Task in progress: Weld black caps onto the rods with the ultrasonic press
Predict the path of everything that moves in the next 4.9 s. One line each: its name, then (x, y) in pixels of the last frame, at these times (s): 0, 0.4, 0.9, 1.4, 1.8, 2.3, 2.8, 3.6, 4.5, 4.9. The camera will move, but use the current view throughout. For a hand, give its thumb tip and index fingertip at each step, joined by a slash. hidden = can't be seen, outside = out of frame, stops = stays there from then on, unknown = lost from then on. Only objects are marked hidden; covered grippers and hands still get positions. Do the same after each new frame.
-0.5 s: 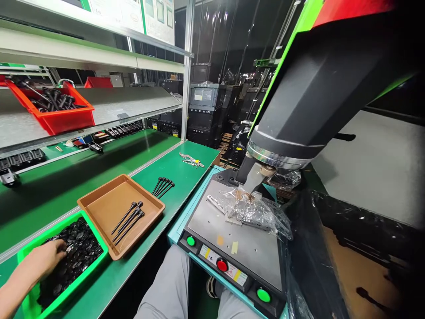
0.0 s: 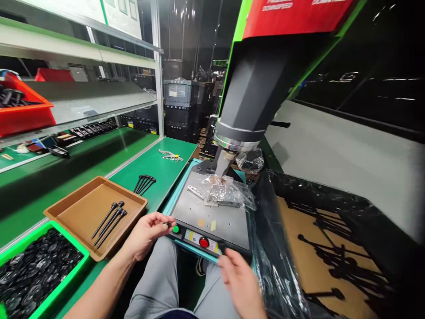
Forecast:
black plastic rod: hidden (197, 254) (199, 254) (199, 253) (198, 254) (202, 252) (227, 235) (216, 193) hidden hidden
round black cap: (170, 225) (192, 235) (195, 236) (196, 235) (195, 236) (198, 235) (228, 215) hidden hidden hidden
left hand: (170, 226)/(168, 222) (190, 235)/(190, 228) (192, 233)/(194, 228) (194, 232)/(195, 228) (193, 235)/(193, 231) (198, 238)/(200, 227) (199, 201)/(195, 195) (207, 180)/(202, 182) (204, 183)/(199, 186) (199, 189)/(194, 191)
right hand: (223, 256)/(220, 254) (194, 244)/(190, 251) (196, 243)/(192, 250) (197, 243)/(195, 253) (197, 244)/(194, 256) (202, 239)/(198, 249) (226, 213)/(226, 214) (220, 183)/(219, 178) (222, 187)/(224, 181) (229, 224)/(227, 222)

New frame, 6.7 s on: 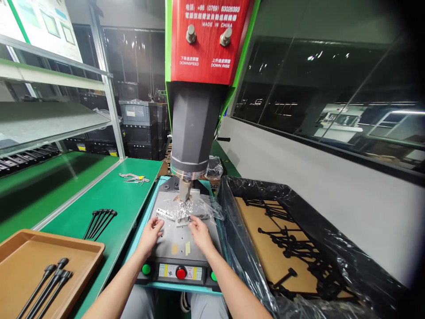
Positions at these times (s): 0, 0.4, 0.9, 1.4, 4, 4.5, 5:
black plastic rod: hidden hidden (185, 215) (185, 247) (22, 304) stops
round black cap: hidden hidden hidden hidden hidden outside (144, 258)
left hand: (164, 220)/(160, 218) (171, 207)/(168, 212) (170, 200)/(167, 204) (163, 227)/(159, 221) unknown
right hand: (191, 223)/(189, 217) (188, 209)/(190, 197) (184, 198)/(183, 196) (188, 246)/(189, 238) unknown

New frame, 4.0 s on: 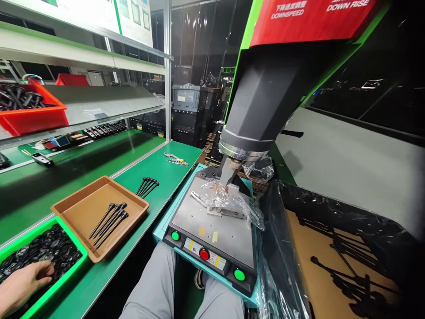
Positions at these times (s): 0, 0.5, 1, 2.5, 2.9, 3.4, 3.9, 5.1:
black plastic rod: hidden hidden (319, 290) (205, 263) (206, 265) (215, 265) (221, 220) (223, 197)
round black cap: hidden (104, 235) (180, 224) (202, 243) (203, 245) (211, 235) (225, 206) hidden

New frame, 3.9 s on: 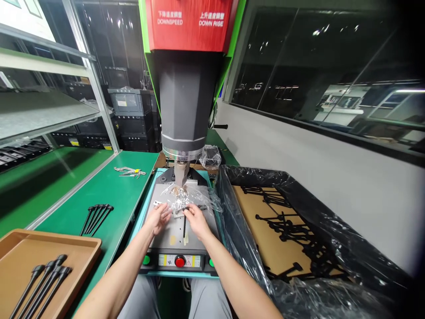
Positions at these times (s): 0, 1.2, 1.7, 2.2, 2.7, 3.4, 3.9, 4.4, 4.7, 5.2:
black plastic rod: (185, 224) (181, 201) (179, 204) (179, 205) (179, 204) (179, 204) hidden hidden hidden hidden
left hand: (168, 203)/(165, 204) (168, 191)/(164, 192) (168, 193)/(163, 194) (168, 199)/(162, 199) (166, 192)/(160, 192) (167, 195)/(161, 195) (156, 205)/(150, 205) (148, 255)/(144, 269) (149, 260)/(144, 272) (154, 267)/(153, 278)
right hand: (184, 210)/(185, 206) (178, 189)/(181, 186) (177, 192)/(181, 187) (183, 204)/(187, 194) (183, 192)/(182, 184) (184, 199)/(186, 192) (198, 238)/(197, 236) (214, 264)/(211, 266) (211, 263)/(209, 269) (193, 261)/(192, 266)

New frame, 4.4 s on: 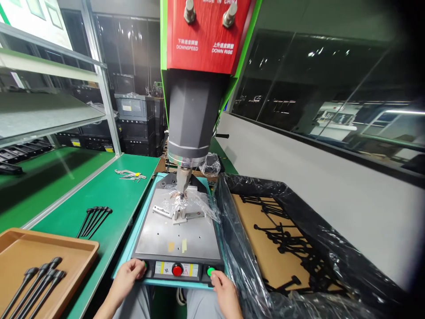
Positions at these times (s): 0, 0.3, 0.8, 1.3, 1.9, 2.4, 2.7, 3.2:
black plastic rod: hidden hidden hidden hidden (179, 210) (182, 214) (180, 247) (163, 256)
round black cap: hidden hidden hidden hidden hidden hidden (187, 224) (171, 236)
left hand: (146, 261)/(141, 275) (147, 265)/(141, 279) (152, 273)/(150, 286) (159, 238)/(158, 241) (164, 203)/(161, 204) (164, 200)/(162, 202) (160, 216)/(157, 214) (164, 270)/(163, 274)
right hand: (213, 273)/(209, 276) (209, 273)/(207, 278) (192, 268)/(191, 274) (185, 220)/(184, 212) (182, 202)/(183, 191) (183, 201)/(183, 199) (190, 224)/(187, 225) (169, 240)/(172, 233)

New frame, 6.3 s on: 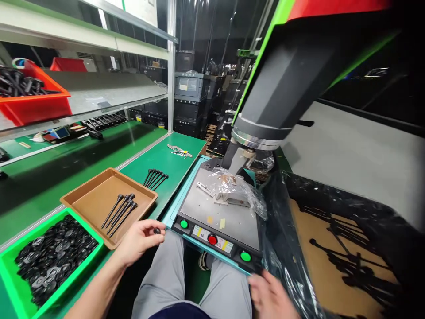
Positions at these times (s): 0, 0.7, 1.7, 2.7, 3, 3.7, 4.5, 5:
black plastic rod: hidden (218, 253) (223, 249) (232, 209) (226, 193) (231, 191) (226, 191) hidden
round black cap: (157, 231) (212, 248) (218, 233) (237, 197) (233, 188) hidden hidden hidden
left hand: (165, 235)/(165, 228) (210, 253)/(221, 238) (213, 233)/(216, 213) (212, 190)/(210, 191) (215, 185)/(212, 183) (217, 179)/(213, 175) (215, 182)/(210, 178) (213, 184)/(206, 181)

